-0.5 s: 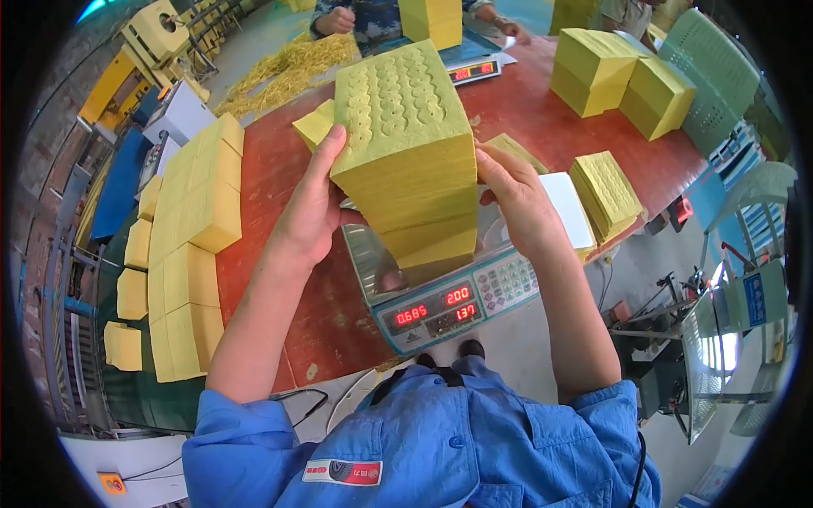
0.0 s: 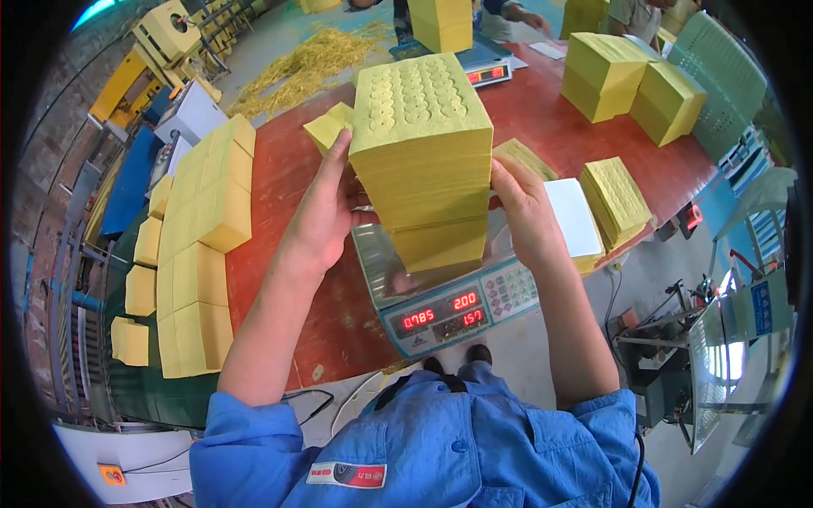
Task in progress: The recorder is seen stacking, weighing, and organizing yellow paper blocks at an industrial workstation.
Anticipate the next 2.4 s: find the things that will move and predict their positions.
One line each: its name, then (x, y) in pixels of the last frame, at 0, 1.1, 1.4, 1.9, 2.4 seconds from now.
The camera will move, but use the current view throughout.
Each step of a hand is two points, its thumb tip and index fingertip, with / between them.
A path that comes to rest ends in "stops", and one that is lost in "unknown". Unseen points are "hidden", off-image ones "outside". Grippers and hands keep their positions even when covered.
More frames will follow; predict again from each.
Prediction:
tall stack of yellow embossed paper: (423, 165) (414, 162) (434, 165) (428, 173) (429, 183)
left hand: (337, 130)/(378, 143) (349, 206)/(371, 182) (369, 203)/(389, 176) (363, 212)/(382, 181) (361, 359)/(360, 279)
right hand: (488, 163)/(471, 158) (487, 187)/(474, 165) (504, 184)/(484, 163) (504, 188)/(482, 166) (554, 273)/(534, 238)

